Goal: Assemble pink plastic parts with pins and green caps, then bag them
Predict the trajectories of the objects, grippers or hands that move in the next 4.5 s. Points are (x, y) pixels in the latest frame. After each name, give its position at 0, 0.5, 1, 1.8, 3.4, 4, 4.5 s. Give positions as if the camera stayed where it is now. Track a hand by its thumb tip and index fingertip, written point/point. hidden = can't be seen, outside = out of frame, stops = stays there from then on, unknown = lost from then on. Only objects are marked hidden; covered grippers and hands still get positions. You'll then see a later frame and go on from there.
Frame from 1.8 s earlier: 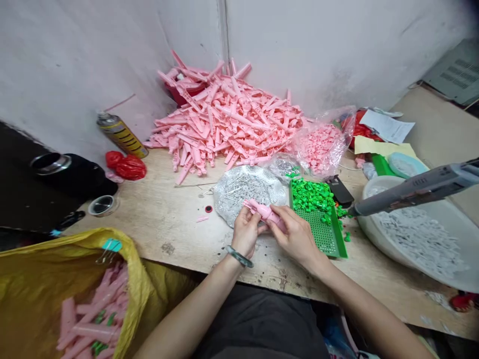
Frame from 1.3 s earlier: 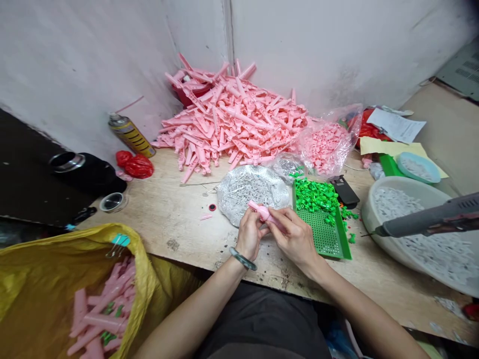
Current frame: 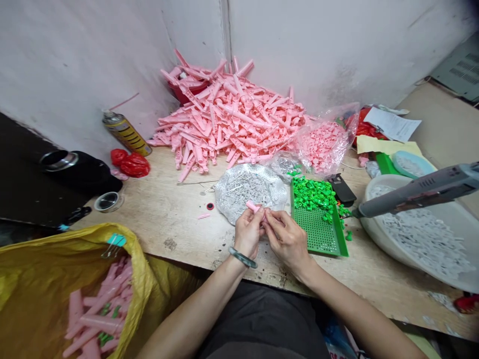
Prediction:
grey electric screwdriver: (419, 191) (419, 191) (419, 191) (419, 191) (419, 191) (419, 191) (434, 180)
pink plastic tube body: (261, 214) (260, 217) (259, 217) (255, 198) (285, 228) (279, 217) (292, 242)
small green cap: hidden hidden hidden hidden (300, 222) (290, 238) (304, 245)
left hand: (267, 208)/(264, 207) (266, 209)/(264, 210) (262, 208)/(261, 208) (243, 190)/(246, 193) (280, 208)/(289, 213) (282, 221)/(280, 214) (300, 220)/(298, 227)
right hand: (269, 225)/(263, 212) (268, 226)/(261, 216) (269, 226)/(261, 214) (309, 160)/(307, 161) (306, 223)/(305, 219) (288, 231)/(285, 225) (411, 195)/(398, 184)

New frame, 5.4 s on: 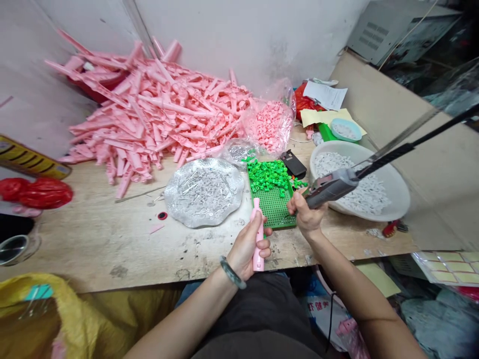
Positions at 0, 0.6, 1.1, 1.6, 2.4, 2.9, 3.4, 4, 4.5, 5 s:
grey electric screwdriver: (328, 189) (350, 250) (309, 221) (320, 158) (334, 168) stops
pink plastic tube body: (257, 234) (257, 236) (233, 236) hidden hidden hidden hidden hidden hidden hidden
pink plastic tube body: hidden hidden hidden hidden (204, 191) (224, 221) (215, 226) (217, 223) (225, 228) (217, 219)
left hand: (260, 211)/(268, 219) (254, 212)/(263, 226) (236, 216)/(241, 226) (88, 213)/(93, 203) (187, 179)/(193, 182) (224, 210)/(224, 212) (216, 215)/(217, 216) (210, 212)/(217, 211) (214, 214)/(222, 216) (216, 211)/(222, 212)
right hand: (296, 192)/(301, 198) (287, 240)/(294, 238) (265, 229)/(270, 228) (269, 183)/(273, 174) (224, 167)/(221, 169) (231, 215)/(230, 219) (222, 221)/(221, 224) (225, 220)/(225, 224) (235, 192)/(236, 194) (224, 221)/(219, 223)

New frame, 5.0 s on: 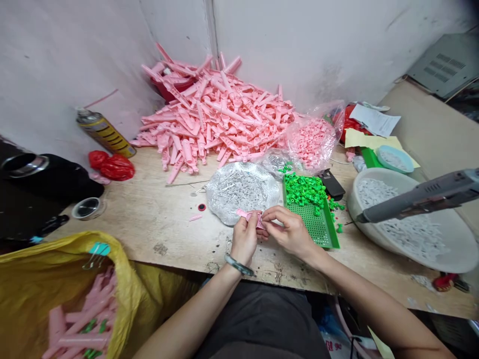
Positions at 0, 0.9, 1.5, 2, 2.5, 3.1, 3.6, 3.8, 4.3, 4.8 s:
pink plastic tube body: (259, 220) (267, 245) (260, 234) (256, 230) (254, 231) (261, 229) (258, 220) (262, 216) (259, 216) (259, 219)
pink plastic half shell: hidden hidden hidden hidden hidden (273, 232) (267, 215) hidden hidden hidden
left hand: (259, 212)/(261, 214) (261, 227)/(265, 221) (266, 223)/(262, 212) (260, 216)/(257, 208) (249, 216)/(246, 210) (265, 217)/(260, 210) (262, 213)/(257, 208) (258, 214)/(256, 211) (262, 211)/(260, 209) (264, 210)/(261, 212)
right hand: (267, 224)/(263, 225) (265, 200)/(267, 200) (268, 200)/(265, 201) (255, 192)/(254, 186) (230, 143)/(229, 140) (264, 206)/(264, 197) (271, 220)/(264, 208) (270, 224)/(264, 210) (266, 226)/(259, 214) (265, 229)/(258, 217)

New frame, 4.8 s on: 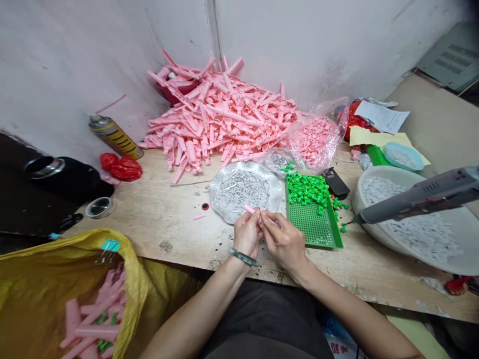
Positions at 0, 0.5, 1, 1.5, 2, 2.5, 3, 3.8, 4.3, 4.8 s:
grey electric screwdriver: (421, 196) (421, 196) (421, 196) (421, 196) (421, 196) (421, 196) (421, 196) (421, 196) (392, 195) (393, 208)
pink plastic tube body: (260, 217) (264, 211) (252, 204) (254, 202) (268, 219) (269, 223) (266, 220) (268, 229) (298, 242) (303, 242)
small green cap: hidden hidden hidden hidden hidden (279, 212) (277, 219) (279, 228) (308, 247) hidden
left hand: (264, 209)/(262, 211) (262, 206)/(259, 201) (247, 199)/(245, 202) (257, 200)/(240, 194) (263, 208)/(255, 197) (264, 202)/(274, 207) (267, 204)/(269, 208) (275, 209)/(273, 215) (306, 222)/(310, 230) (307, 221)/(314, 233)
right hand: (266, 227)/(259, 216) (270, 222)/(270, 223) (312, 155)/(312, 153) (292, 207)/(288, 198) (295, 207)/(288, 203) (290, 213)/(285, 203) (280, 221)/(278, 215) (392, 217)/outside (350, 199)/(349, 201) (354, 202)/(355, 211)

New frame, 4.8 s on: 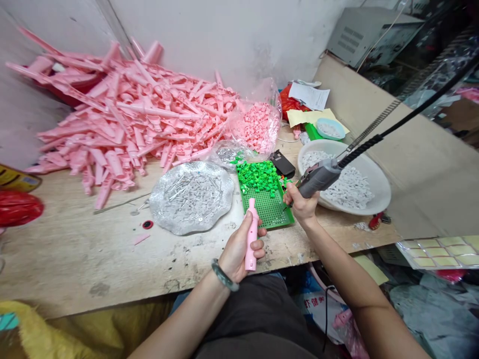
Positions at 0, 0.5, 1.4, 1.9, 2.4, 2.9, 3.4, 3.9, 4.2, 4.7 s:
grey electric screwdriver: (317, 181) (335, 174) (321, 234) (327, 153) (311, 130) stops
pink plastic tube body: (251, 234) (249, 233) (245, 237) (30, 305) hidden hidden hidden hidden hidden hidden
pink plastic tube body: hidden hidden hidden hidden hidden (177, 155) (210, 230) (209, 231) (209, 231) (212, 235)
left hand: (252, 212)/(262, 221) (242, 211)/(257, 219) (241, 217)/(254, 229) (35, 303)/(50, 291) (183, 157)/(194, 149) (162, 155)/(166, 158) (208, 217)/(212, 223) (206, 220)/(218, 226) (207, 220)/(219, 225) (196, 223)/(209, 225)
right hand: (288, 183)/(293, 190) (298, 178)/(304, 188) (256, 236)/(266, 238) (291, 169)/(285, 167) (222, 160)/(218, 159) (222, 158)/(221, 159) (216, 223)/(214, 225) (218, 229)/(213, 232) (220, 230)/(215, 232) (215, 206)/(214, 206)

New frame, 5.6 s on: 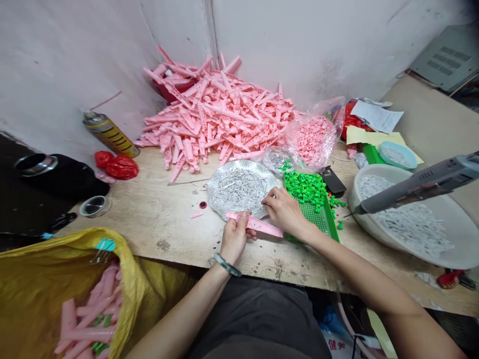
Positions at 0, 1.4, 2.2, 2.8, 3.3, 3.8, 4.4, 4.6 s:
pink plastic tube body: (255, 223) (252, 221) (261, 239) (253, 231) (256, 221) (250, 212) (255, 211) (254, 211)
pink plastic half shell: hidden hidden hidden hidden (261, 176) (254, 211) hidden hidden
left hand: (250, 212)/(253, 214) (253, 211)/(256, 212) (264, 229)/(262, 213) (256, 215)/(254, 207) (251, 208)/(247, 204) (253, 207)/(248, 202) (251, 210)/(251, 205) (251, 209)/(251, 206)
right hand: (265, 208)/(261, 208) (266, 238)/(252, 227) (264, 202)/(261, 204) (247, 169)/(240, 166) (253, 150)/(256, 163) (258, 217)/(253, 206) stops

